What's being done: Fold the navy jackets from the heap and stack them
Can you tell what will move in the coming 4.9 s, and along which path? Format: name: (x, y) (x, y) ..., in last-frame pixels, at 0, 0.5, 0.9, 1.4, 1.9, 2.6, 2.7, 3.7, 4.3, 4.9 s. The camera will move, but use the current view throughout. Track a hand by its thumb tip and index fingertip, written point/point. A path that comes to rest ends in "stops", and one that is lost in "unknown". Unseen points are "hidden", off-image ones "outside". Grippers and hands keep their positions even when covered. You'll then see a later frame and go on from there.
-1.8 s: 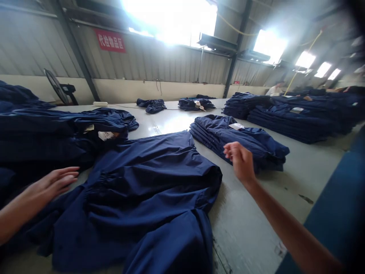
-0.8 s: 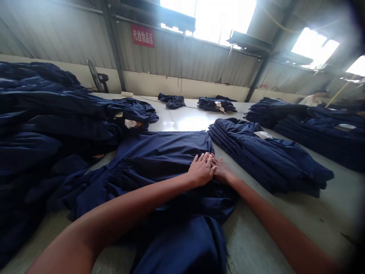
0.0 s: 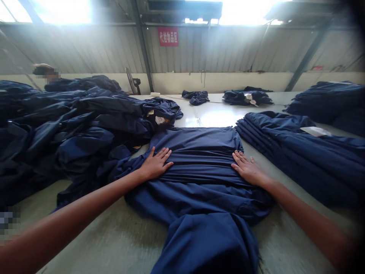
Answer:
navy hooded jacket with hang tags: (200, 183) (202, 185) (202, 179) (197, 190) (203, 187) (204, 177) (204, 174) (202, 174) stops
left hand: (173, 163)/(173, 152) (136, 157)/(140, 149) (114, 165)/(113, 161) (114, 124)/(112, 118) (49, 117)/(58, 113) (32, 122)/(30, 131) (45, 126)/(40, 135) outside (12, 164)/outside unknown
right hand: (233, 164)/(231, 154) (234, 166)/(232, 156) (235, 167)/(231, 159) (164, 144)/(159, 135) (145, 122)/(145, 124) (157, 174)/(153, 165) (159, 178)/(155, 168) stops

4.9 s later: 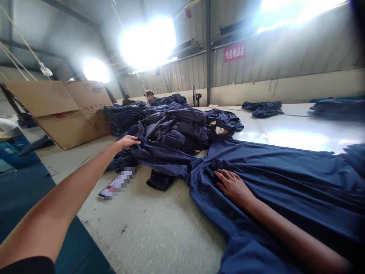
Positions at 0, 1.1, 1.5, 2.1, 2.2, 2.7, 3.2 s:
navy hooded jacket with hang tags: (268, 198) (285, 217) (281, 217) (266, 213) (263, 213) (261, 208) (262, 205)
right hand: (218, 183)/(214, 173) (257, 106)/(256, 104) outside/(347, 124) (292, 196)/(286, 180) (288, 200)/(282, 184) (246, 187)/(244, 174) (286, 197)/(284, 182)

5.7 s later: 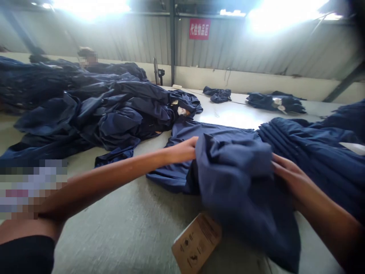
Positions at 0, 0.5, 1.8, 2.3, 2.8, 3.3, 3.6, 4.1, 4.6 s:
navy hooded jacket with hang tags: (217, 167) (212, 163) (215, 159) (213, 160) (211, 159) (217, 157) (222, 155) (212, 162) (214, 161)
left hand: (210, 154)/(214, 154) (209, 155)/(211, 139) (200, 130)/(204, 117) (202, 142)/(204, 142) (201, 142)/(206, 134) (195, 145)/(209, 127) (200, 140)/(209, 122) (193, 158)/(205, 138) (186, 161)/(210, 157)

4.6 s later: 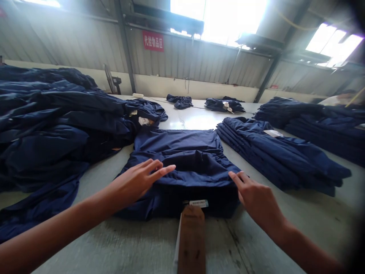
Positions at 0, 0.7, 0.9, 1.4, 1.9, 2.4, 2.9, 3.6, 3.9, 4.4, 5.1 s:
left hand: (150, 178)/(174, 167) (178, 180)/(178, 157) (184, 168)/(185, 149) (189, 191)/(190, 159) (190, 191)/(193, 163) (191, 190)/(193, 162) (190, 185)/(194, 166) (186, 209)/(189, 207) (184, 214)/(191, 210) (183, 207)/(186, 212) (179, 208)/(185, 210)
right hand: (245, 185)/(231, 172) (208, 180)/(208, 159) (205, 167)/(205, 147) (195, 187)/(195, 160) (195, 185)/(195, 162) (197, 177)/(195, 160) (197, 184)/(196, 186) (197, 215)/(195, 215) (193, 227)/(191, 230) (200, 211)/(199, 213) (198, 202)/(197, 203)

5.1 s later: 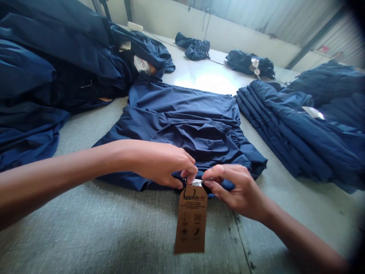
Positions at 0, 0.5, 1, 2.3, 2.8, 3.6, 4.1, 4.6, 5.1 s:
left hand: (180, 184)/(188, 189) (182, 181)/(190, 183) (186, 197)/(189, 185) (182, 195)/(193, 203) (190, 194)/(193, 201) (188, 187)/(191, 193) (192, 197)/(195, 204) (186, 181)/(202, 171) (168, 196)/(165, 195)
right hand: (207, 184)/(205, 184) (207, 190)/(207, 191) (208, 186)/(203, 183) (189, 225)/(209, 243) (190, 236)/(207, 246) (193, 226)/(213, 241) (185, 233)/(198, 236) (182, 262)/(175, 233) (205, 202)/(198, 199)

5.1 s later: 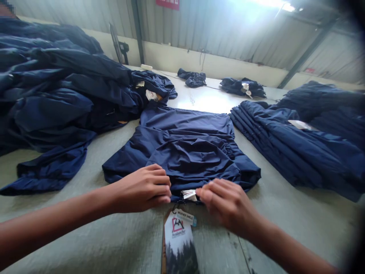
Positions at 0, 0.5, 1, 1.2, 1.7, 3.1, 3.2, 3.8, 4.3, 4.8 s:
left hand: (171, 197)/(168, 198) (187, 195)/(189, 189) (190, 189)/(185, 184) (190, 186)/(187, 183) (191, 188)/(186, 187) (186, 179)/(192, 163) (183, 181)/(188, 163) (187, 162)/(191, 149) (169, 111)/(174, 111) (159, 115)/(164, 108)
right hand: (202, 201)/(196, 199) (200, 194)/(195, 191) (199, 182)/(198, 183) (197, 186)/(197, 179) (196, 187)/(198, 190) (205, 178)/(203, 159) (203, 181)/(205, 159) (191, 165)/(190, 149) (211, 119)/(208, 116) (217, 116)/(215, 114)

